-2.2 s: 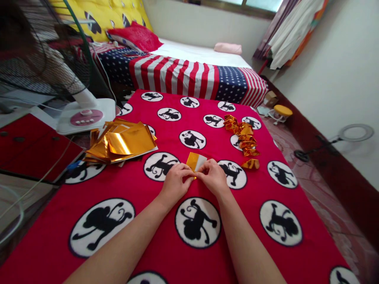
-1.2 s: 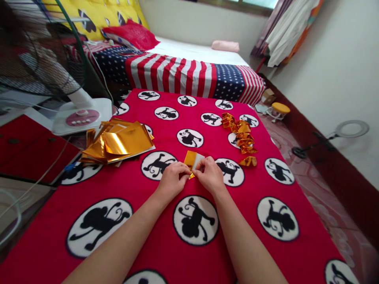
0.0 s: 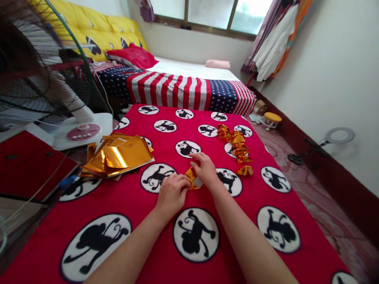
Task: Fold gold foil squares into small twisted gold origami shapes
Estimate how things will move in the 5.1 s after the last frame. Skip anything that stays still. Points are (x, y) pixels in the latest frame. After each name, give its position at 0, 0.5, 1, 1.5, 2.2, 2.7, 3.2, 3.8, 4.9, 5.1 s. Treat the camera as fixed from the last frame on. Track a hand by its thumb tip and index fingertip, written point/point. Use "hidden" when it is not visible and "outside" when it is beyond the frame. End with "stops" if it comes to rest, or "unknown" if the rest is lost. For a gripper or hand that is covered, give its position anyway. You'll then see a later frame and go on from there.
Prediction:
gold foil paper: (194, 177) (197, 186) (196, 192) (191, 193) (191, 193) (192, 193) (190, 194) (192, 189) stops
left hand: (186, 188)/(191, 189) (180, 185)/(187, 189) (186, 188)/(194, 187) (189, 185)/(194, 186) (190, 186)/(194, 187) (189, 185)/(195, 187) (188, 189)/(195, 193) (188, 200)/(190, 201) (186, 198)/(185, 203) (186, 198)/(185, 203)
right hand: (192, 162)/(188, 156) (203, 182)/(203, 179) (206, 188)/(202, 183) (201, 182)/(200, 185) (200, 181)/(199, 181) (204, 193)/(196, 191) (197, 197)/(193, 200) (196, 201)/(194, 204) (196, 196)/(197, 200) (196, 197)/(197, 200)

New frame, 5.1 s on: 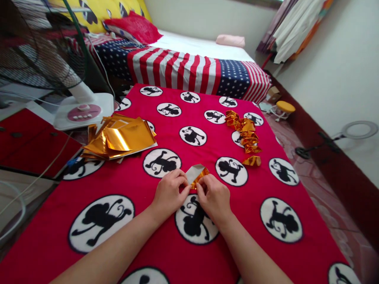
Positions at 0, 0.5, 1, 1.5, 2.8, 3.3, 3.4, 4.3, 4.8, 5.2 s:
gold foil paper: (196, 177) (197, 176) (197, 176) (195, 173) (189, 177) (189, 178) (190, 177) (196, 160) stops
left hand: (189, 184)/(188, 190) (191, 186)/(196, 184) (188, 185)/(196, 185) (183, 183)/(193, 183) (185, 190)/(190, 191) (179, 182)/(192, 181) (178, 178)/(189, 177) (197, 178)/(205, 164) (185, 174)/(198, 162) (182, 168)/(195, 157)
right hand: (200, 184)/(201, 187) (199, 184)/(200, 187) (198, 187)/(195, 189) (198, 186)/(192, 188) (195, 185)/(194, 182) (197, 185)/(195, 182) (197, 184)/(195, 181) (201, 168)/(199, 165) stops

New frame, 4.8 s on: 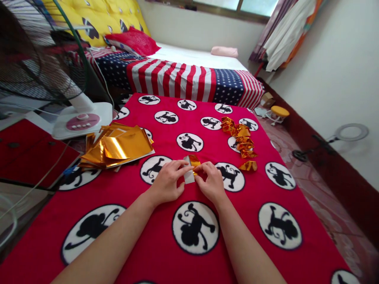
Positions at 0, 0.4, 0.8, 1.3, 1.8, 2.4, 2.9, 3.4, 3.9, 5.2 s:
left hand: (182, 181)/(194, 169) (179, 175)/(192, 163) (188, 177)/(190, 162) (190, 175)/(192, 162) (187, 174)/(195, 174) (190, 179)/(193, 180) (191, 175)/(191, 178) (191, 173)/(188, 175) stops

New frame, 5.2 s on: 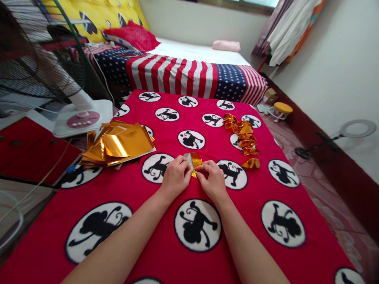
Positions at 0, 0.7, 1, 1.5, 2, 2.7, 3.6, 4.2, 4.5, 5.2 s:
gold foil paper: (194, 163) (194, 163) (194, 163) (190, 173) (192, 174) (193, 173) (194, 171) (193, 168) stops
left hand: (191, 169)/(190, 172) (192, 171)/(197, 171) (192, 170)/(195, 169) (176, 164)/(185, 164) (184, 177)/(190, 175) (186, 172)/(188, 175) (184, 176)/(190, 176) (188, 169)/(188, 171) (187, 166)/(187, 169) (187, 166)/(186, 169)
right hand: (198, 172)/(196, 170) (198, 174)/(195, 171) (196, 174)/(195, 171) (206, 175)/(197, 177) (205, 175)/(197, 176) (204, 180)/(199, 179) (203, 178)/(199, 177) (203, 171)/(202, 174) (203, 170)/(202, 173) (202, 170)/(201, 169)

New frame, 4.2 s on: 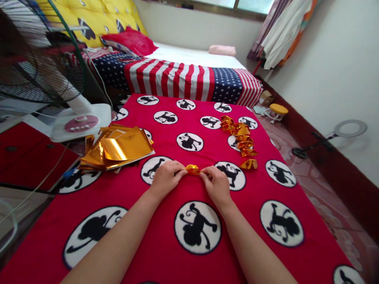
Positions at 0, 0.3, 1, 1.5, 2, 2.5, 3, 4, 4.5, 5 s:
left hand: (187, 171)/(187, 173) (186, 168)/(186, 171) (186, 168)/(185, 171) (186, 167)/(185, 171) (187, 167)/(185, 170) (187, 167)/(184, 170) (186, 164)/(183, 165) (189, 169)/(189, 167) (188, 169)/(188, 168) (187, 171)/(187, 177)
right hand: (201, 173)/(201, 175) (202, 172)/(201, 175) (201, 172)/(200, 171) (200, 169)/(199, 173) (200, 169)/(199, 172) (200, 169)/(199, 173) (199, 170)/(200, 171) (197, 167)/(193, 169) (197, 167)/(195, 172) (195, 170)/(193, 174)

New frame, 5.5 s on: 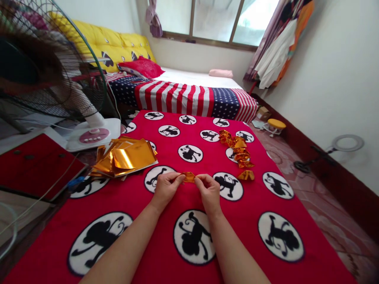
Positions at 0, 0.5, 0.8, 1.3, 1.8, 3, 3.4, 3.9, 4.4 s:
left hand: (184, 175)/(185, 181) (186, 177)/(186, 183) (185, 176)/(183, 189) (184, 175)/(186, 169) (188, 180)/(189, 181) (188, 178)/(187, 177) (187, 180)/(187, 180) (187, 181)/(186, 181) (188, 183)/(187, 183)
right hand: (196, 178)/(194, 180) (196, 178)/(195, 180) (195, 178)/(193, 182) (197, 178)/(202, 188) (200, 175)/(199, 182) (193, 179)/(190, 183) (191, 181)/(189, 186) stops

